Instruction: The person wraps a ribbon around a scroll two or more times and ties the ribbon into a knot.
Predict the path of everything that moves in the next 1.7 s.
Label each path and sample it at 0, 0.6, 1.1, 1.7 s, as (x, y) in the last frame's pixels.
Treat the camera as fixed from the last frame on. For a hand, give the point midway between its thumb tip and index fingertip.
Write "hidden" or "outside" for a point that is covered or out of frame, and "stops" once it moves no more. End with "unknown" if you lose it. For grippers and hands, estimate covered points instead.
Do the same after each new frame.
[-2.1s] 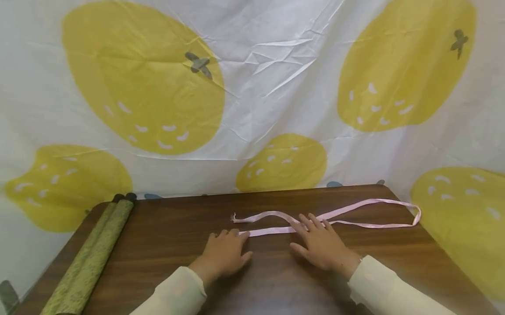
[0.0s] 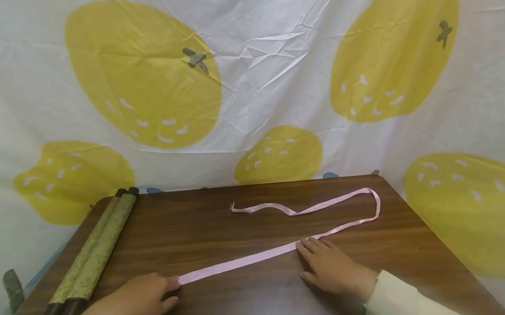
pink ribbon: (322, 235) (307, 268) (298, 270) (299, 272)
left hand: (183, 284) (156, 285) (169, 273) (229, 275)
right hand: (291, 254) (284, 283) (272, 290) (283, 220)

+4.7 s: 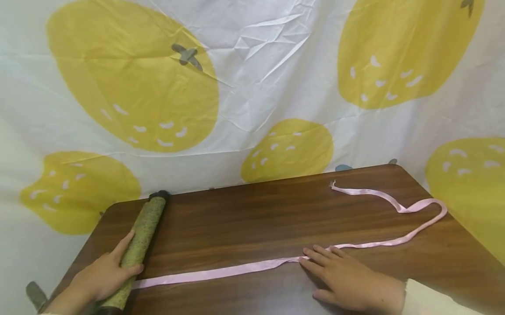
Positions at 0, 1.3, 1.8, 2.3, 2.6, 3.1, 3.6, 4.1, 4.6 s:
pink ribbon: (301, 259) (301, 259) (301, 259) (306, 256) (301, 256) (296, 262) (256, 267) (250, 269) (252, 270)
green patterned scroll: hidden (263, 248) (265, 249) (262, 248) (262, 250) (276, 255) (280, 256) stops

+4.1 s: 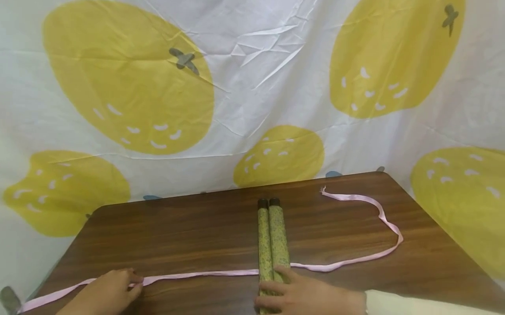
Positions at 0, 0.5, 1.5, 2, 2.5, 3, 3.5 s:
pink ribbon: (241, 273) (243, 274) (249, 279) (251, 274) (250, 268) (253, 273) (253, 274)
green patterned scroll: (274, 260) (275, 259) (273, 258) (271, 257) (269, 263) (267, 268) (267, 268)
left hand: (151, 274) (233, 255) (244, 271) (244, 260) (245, 261) (253, 270) (252, 265)

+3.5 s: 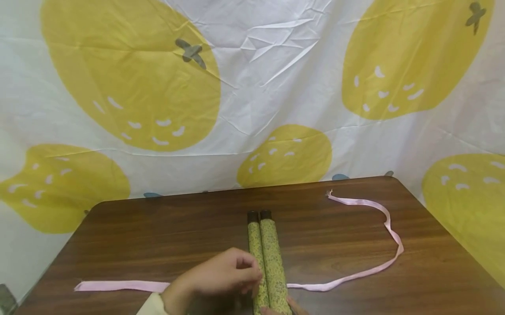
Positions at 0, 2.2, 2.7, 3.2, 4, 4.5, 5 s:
pink ribbon: (256, 280) (270, 261) (273, 261) (274, 264) (292, 261) (295, 270) (293, 270)
left hand: (256, 271) (270, 254) (270, 256) (267, 252) (283, 254) (286, 261) (285, 267)

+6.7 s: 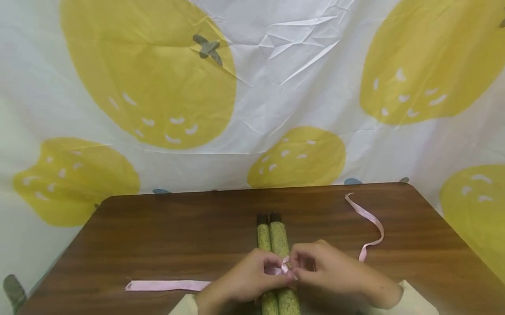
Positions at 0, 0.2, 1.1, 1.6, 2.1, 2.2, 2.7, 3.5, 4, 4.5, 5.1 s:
pink ribbon: (285, 267) (287, 267) (290, 266) (292, 264) (293, 266) (293, 266) (297, 266) (299, 267) (295, 265) (286, 266) (283, 268)
left hand: (286, 271) (287, 269) (289, 272) (287, 273) (285, 276) (285, 276) (284, 277) (285, 276) (284, 272) (280, 263) (277, 254)
right hand: (286, 264) (287, 264) (294, 265) (303, 247) (317, 235) (322, 231) (352, 222) (400, 262) (313, 272) (279, 266) (280, 270)

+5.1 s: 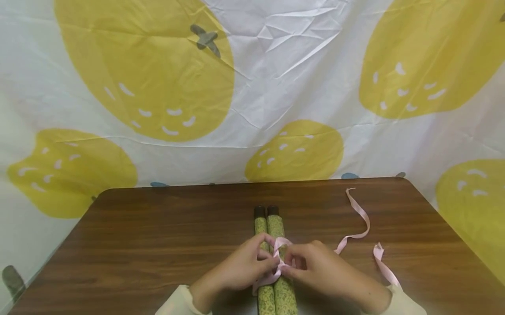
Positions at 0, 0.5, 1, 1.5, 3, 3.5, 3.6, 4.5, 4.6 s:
pink ribbon: (279, 260) (280, 266) (282, 266) (280, 272) (273, 273) (275, 276) (274, 276) (269, 275) (270, 275)
left hand: (274, 247) (275, 252) (277, 260) (275, 276) (260, 269) (262, 272) (263, 273) (257, 263) (254, 265)

